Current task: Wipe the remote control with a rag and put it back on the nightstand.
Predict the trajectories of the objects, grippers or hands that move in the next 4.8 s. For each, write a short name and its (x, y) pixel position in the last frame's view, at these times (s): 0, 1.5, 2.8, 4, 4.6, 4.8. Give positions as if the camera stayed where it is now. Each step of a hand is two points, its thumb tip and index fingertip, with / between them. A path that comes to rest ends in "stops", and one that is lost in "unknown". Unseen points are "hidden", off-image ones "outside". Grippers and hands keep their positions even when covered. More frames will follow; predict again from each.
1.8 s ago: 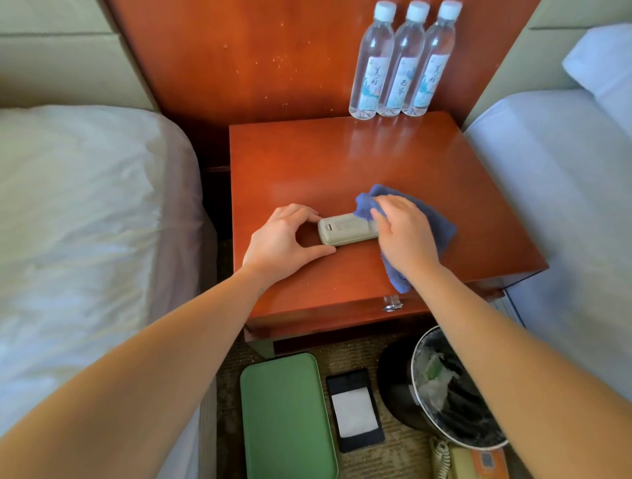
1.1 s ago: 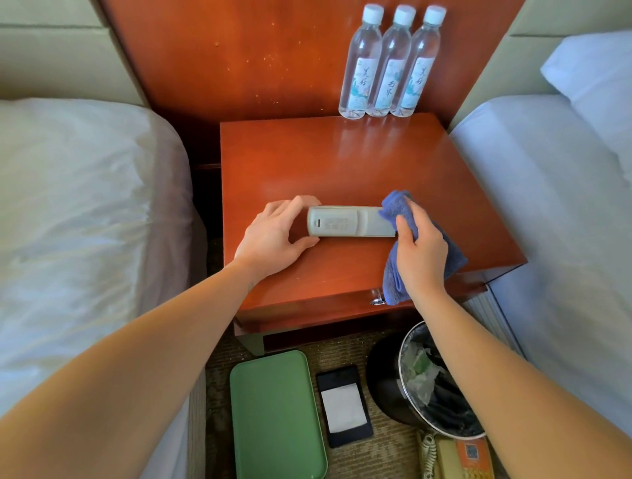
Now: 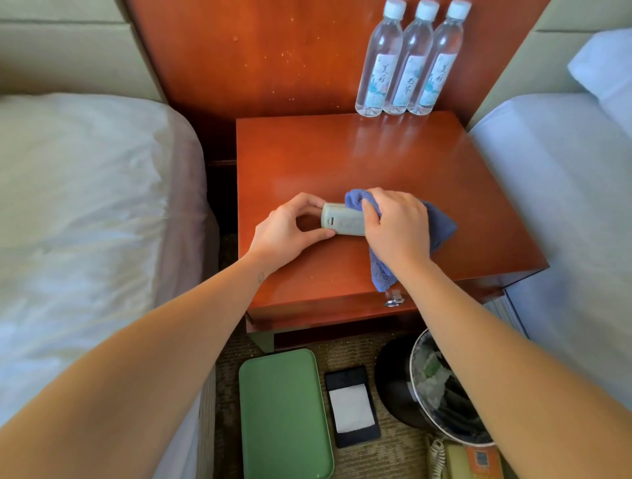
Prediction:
beige remote control: (355, 220) (354, 230) (392, 220) (318, 154) (402, 141) (396, 140)
blue rag: (405, 232) (409, 254) (406, 225) (390, 249) (402, 240) (402, 240)
left hand: (333, 229)/(324, 207) (333, 245)/(326, 211) (406, 233)/(400, 196) (298, 143)/(300, 138) (412, 169)/(396, 157) (409, 161)/(392, 156)
right hand: (371, 200)/(372, 206) (393, 229)/(404, 212) (413, 187)/(406, 190) (366, 200)/(364, 182) (414, 130)/(406, 142) (409, 132)/(407, 136)

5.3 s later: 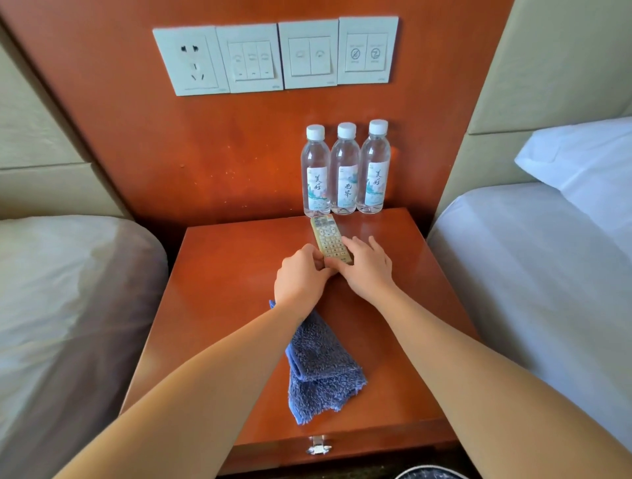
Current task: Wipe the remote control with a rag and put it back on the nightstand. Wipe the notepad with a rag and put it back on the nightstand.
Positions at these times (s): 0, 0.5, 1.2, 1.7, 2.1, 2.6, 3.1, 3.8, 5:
left hand: (335, 265)/(322, 261) (316, 260)/(305, 249) (235, 417)/(248, 376) outside outside outside outside outside outside
right hand: (327, 254)/(344, 232) (330, 251)/(355, 231) (314, 374)/(315, 338) outside outside outside outside outside outside

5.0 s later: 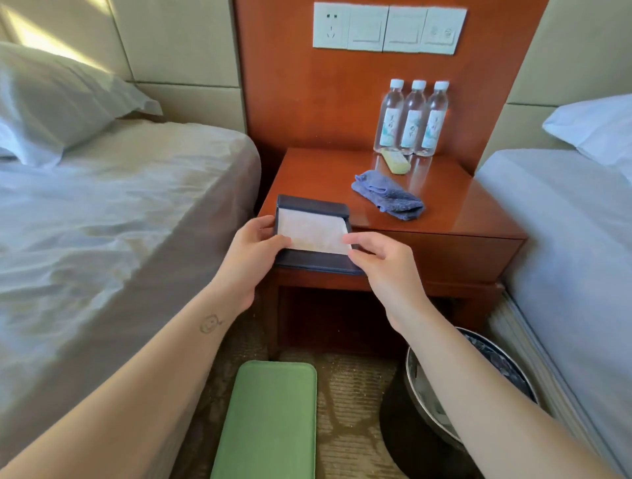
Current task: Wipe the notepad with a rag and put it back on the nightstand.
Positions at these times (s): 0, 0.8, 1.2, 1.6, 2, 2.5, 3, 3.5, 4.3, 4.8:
blue rag: (388, 195) (397, 162) (441, 149) (441, 149) (441, 149) (441, 149) (470, 160) (476, 154) (475, 144) (461, 159)
dark blue notepad holder: (315, 234) (320, 202) (347, 196) (343, 191) (352, 201) (374, 203) (380, 200) (383, 199) (401, 194) (399, 196)
white note paper: (312, 231) (319, 200) (350, 189) (342, 189) (349, 182) (328, 171) stops
left hand: (289, 239)/(285, 213) (285, 187)/(303, 175) (364, 195)/(355, 183) (346, 195)/(348, 180) (345, 186)/(345, 179) (392, 191)/(397, 167) (415, 202)/(418, 180) (415, 204)/(409, 179) (389, 197)/(386, 183) (386, 201)/(384, 184)
right hand: (351, 251)/(341, 236) (378, 190)/(375, 187) (374, 191)/(384, 183) (376, 184)/(386, 184) (386, 177)/(391, 187) (430, 180)/(425, 177) (460, 197)/(462, 182) (427, 196)/(425, 185) (436, 190)/(425, 175) (428, 199)/(433, 198)

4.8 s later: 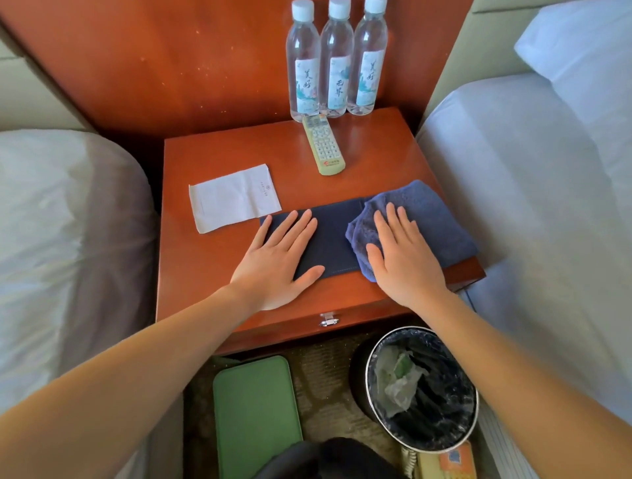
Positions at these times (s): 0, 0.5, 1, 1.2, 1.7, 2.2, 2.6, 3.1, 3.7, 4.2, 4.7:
blue rag: (413, 230) (396, 209) (371, 245) (374, 233) (324, 221) (310, 228) (308, 277) (378, 230) (303, 234) (375, 248) (332, 246)
dark blue notepad holder: (336, 237) (329, 238) (320, 236) (323, 235) (334, 231) (345, 230) (343, 228) (330, 236) (343, 232) (333, 238) (347, 235)
left hand: (321, 263)/(314, 216) (322, 260)/(311, 215) (290, 268)/(263, 213) (292, 264)/(266, 208) (297, 274)/(270, 211) (299, 281)/(271, 209) (294, 281)/(272, 212) (298, 278)/(274, 211) (301, 284)/(257, 207) (300, 282)/(274, 213) (302, 293)/(274, 214)
right hand: (372, 246)/(379, 218) (357, 214)/(366, 182) (336, 254)/(337, 218) (344, 235)/(350, 201) (309, 239)/(301, 209) (285, 247)/(281, 213) (298, 275)/(284, 250) (364, 219)/(363, 193) (286, 244)/(270, 222) (367, 238)/(362, 212) (306, 253)/(297, 217)

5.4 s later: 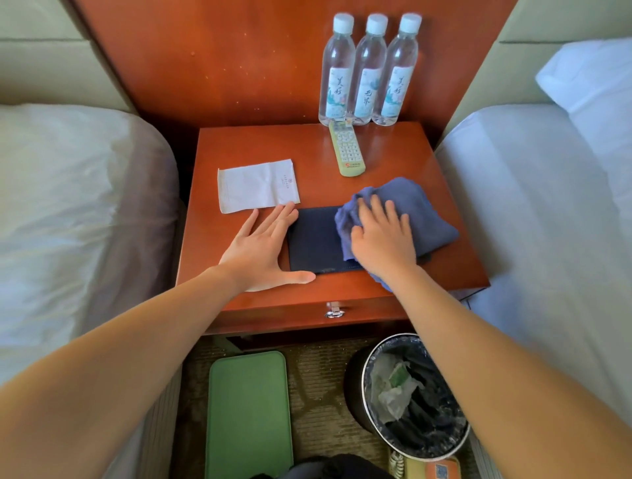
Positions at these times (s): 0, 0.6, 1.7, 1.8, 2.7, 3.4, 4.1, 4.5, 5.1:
blue rag: (395, 225) (449, 243) (434, 241) (427, 252) (367, 233) (384, 231) (336, 235) (335, 254) (392, 262)
dark blue notepad holder: (351, 237) (368, 237) (363, 235) (364, 238) (362, 239) (351, 241) (363, 238) (368, 241) (347, 237)
left hand: (315, 271)/(297, 206) (316, 271)/(298, 210) (286, 257)/(331, 256) (291, 266)/(328, 264) (312, 276)/(296, 207) (310, 275)/(294, 202) (310, 277)/(290, 197) (305, 287)/(300, 208) (309, 279)/(303, 211)
right hand: (358, 225)/(359, 194) (422, 238)/(418, 214) (444, 216)/(432, 214) (429, 225)/(417, 221) (334, 240)/(338, 217) (355, 224)/(361, 193) (305, 241)/(294, 223) (303, 263)/(294, 248) (376, 242)/(379, 223)

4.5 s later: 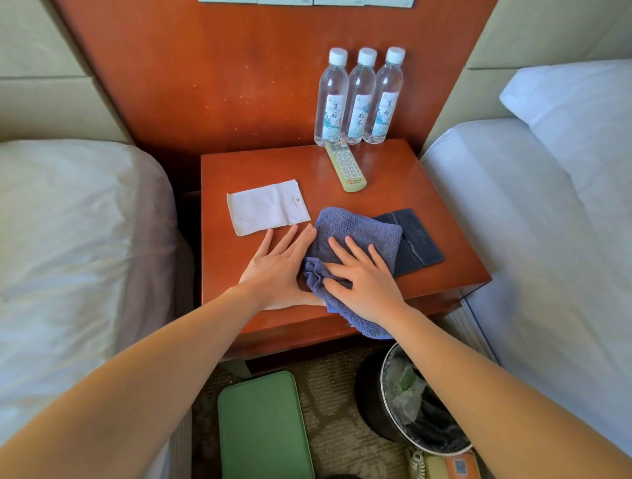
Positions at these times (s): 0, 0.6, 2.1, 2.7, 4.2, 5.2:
blue rag: (354, 265) (404, 267) (425, 239) (370, 244) (347, 242) (438, 234)
dark blue notepad holder: (385, 249) (364, 247) (373, 232) (394, 211) (385, 245) (345, 265)
left hand: (332, 299)/(316, 224) (334, 290)/(318, 227) (328, 242)/(313, 199) (314, 240)/(321, 224) (331, 284)/(300, 227) (351, 327)/(326, 299)
right hand: (325, 276)/(312, 263) (388, 250)/(386, 232) (443, 202)/(438, 218) (340, 213)/(331, 210) (309, 242)/(301, 226) (354, 251)/(347, 238)

